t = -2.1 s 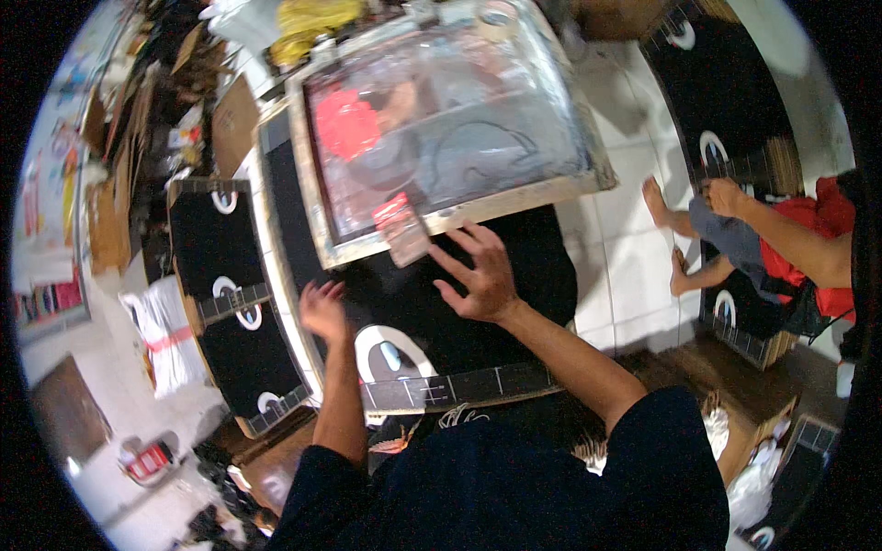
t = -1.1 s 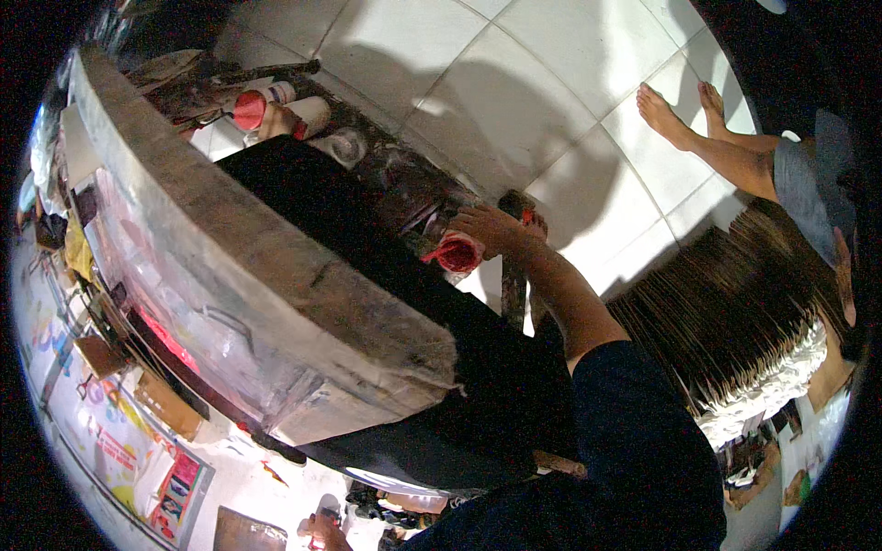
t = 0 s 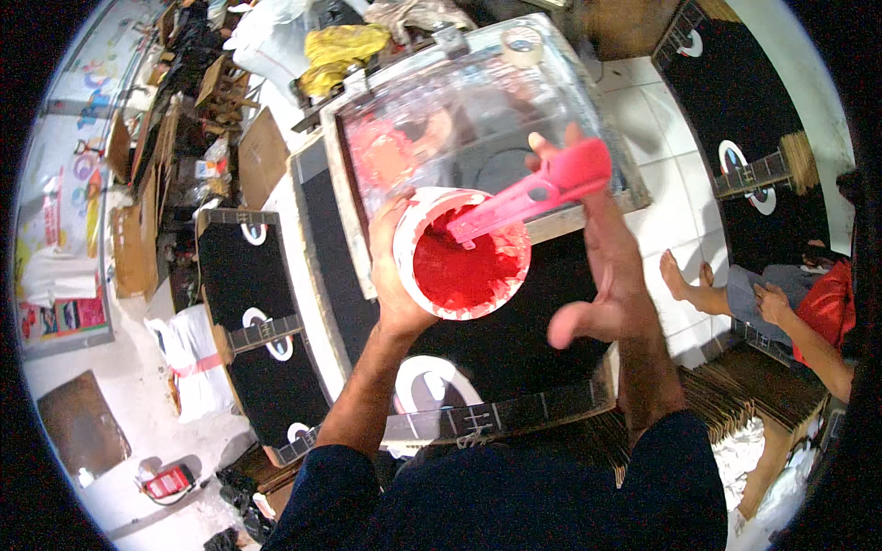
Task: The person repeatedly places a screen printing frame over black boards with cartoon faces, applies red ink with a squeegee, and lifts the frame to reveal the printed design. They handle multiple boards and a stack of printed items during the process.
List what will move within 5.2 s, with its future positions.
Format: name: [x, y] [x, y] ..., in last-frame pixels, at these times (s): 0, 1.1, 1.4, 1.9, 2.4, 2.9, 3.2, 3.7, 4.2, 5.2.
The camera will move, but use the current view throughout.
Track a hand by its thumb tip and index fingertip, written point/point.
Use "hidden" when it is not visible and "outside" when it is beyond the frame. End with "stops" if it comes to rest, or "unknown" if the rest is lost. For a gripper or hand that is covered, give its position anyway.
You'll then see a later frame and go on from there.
white tub of red ink: [462, 253] [373, 227] [346, 213] [309, 220] [352, 178] [605, 191] [689, 264] [551, 275] hidden hidden
pink plastic spatula: [535, 191] [459, 206] [449, 175] [425, 148] [463, 122] [691, 181] [737, 298] [540, 281] hidden hidden
small wooden squeegee: [449, 260] [449, 260] [449, 260] [449, 260] [449, 260] [449, 260] [449, 260] [449, 260] [449, 260] [367, 132]
left hand: [476, 267]/[404, 198] [398, 247]/[336, 212] [376, 237]/[314, 212] [347, 240]/[285, 226] [356, 207]/[317, 172] [616, 241]/[551, 157] [539, 328]/[531, 319] [326, 484]/[289, 470] [364, 470]/[355, 477] [423, 295]/[373, 264]
right hand: [525, 335]/[564, 150] [483, 189]/[481, 188] [503, 151]/[500, 153] [454, 140]/[452, 136] [507, 109]/[505, 112] [581, 261]/[607, 167] [659, 293]/[684, 260] [546, 298]/[550, 267] [641, 258]/[653, 251] [375, 127]/[360, 124]

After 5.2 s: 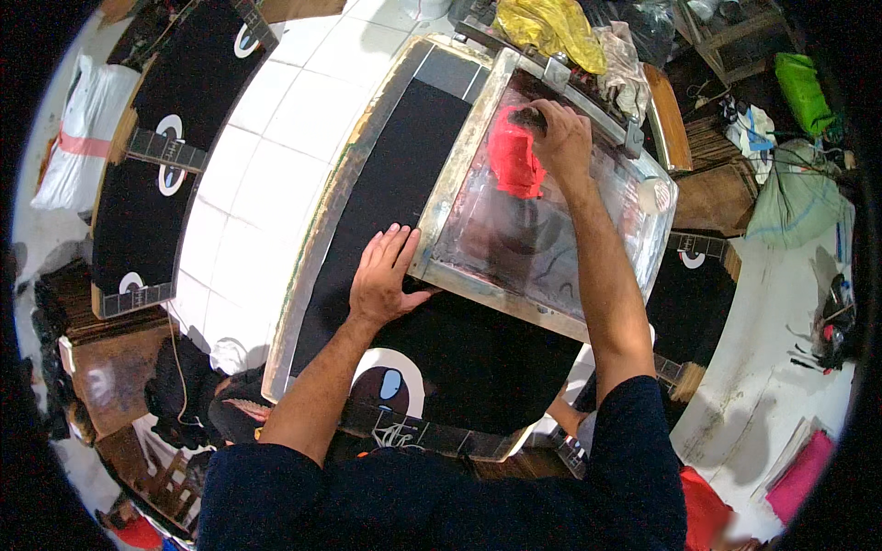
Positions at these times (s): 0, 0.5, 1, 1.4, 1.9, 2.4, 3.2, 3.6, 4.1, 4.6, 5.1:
small wooden squeegee: [526, 120] [531, 124] [535, 140] [531, 170] [535, 141] [530, 124] [527, 180] [545, 158] [527, 121] [546, 209] hidden
wooden screen printing frame: [544, 204] [546, 203] [547, 205] [548, 202] [545, 203] [544, 201] [545, 199] [544, 203] [545, 202] [552, 203] [599, 115]
left hand: [428, 291]/[416, 230] [432, 295]/[419, 234] [433, 294]/[419, 234] [430, 296]/[418, 234] [434, 295]/[418, 234] [435, 295]/[420, 233] [433, 286]/[417, 226] [437, 286]/[424, 237] [430, 289]/[423, 240] [432, 285]/[420, 235] [458, 194]/[400, 117]
right hand: [537, 126]/[532, 110] [540, 134]/[537, 110] [540, 149]/[538, 125] [541, 177]/[541, 160] [539, 152]/[540, 124] [538, 139]/[536, 113] [541, 188]/[537, 174] [551, 168]/[548, 147] [530, 132]/[530, 109] [546, 230]/[552, 206] [740, 177]/[756, 163]

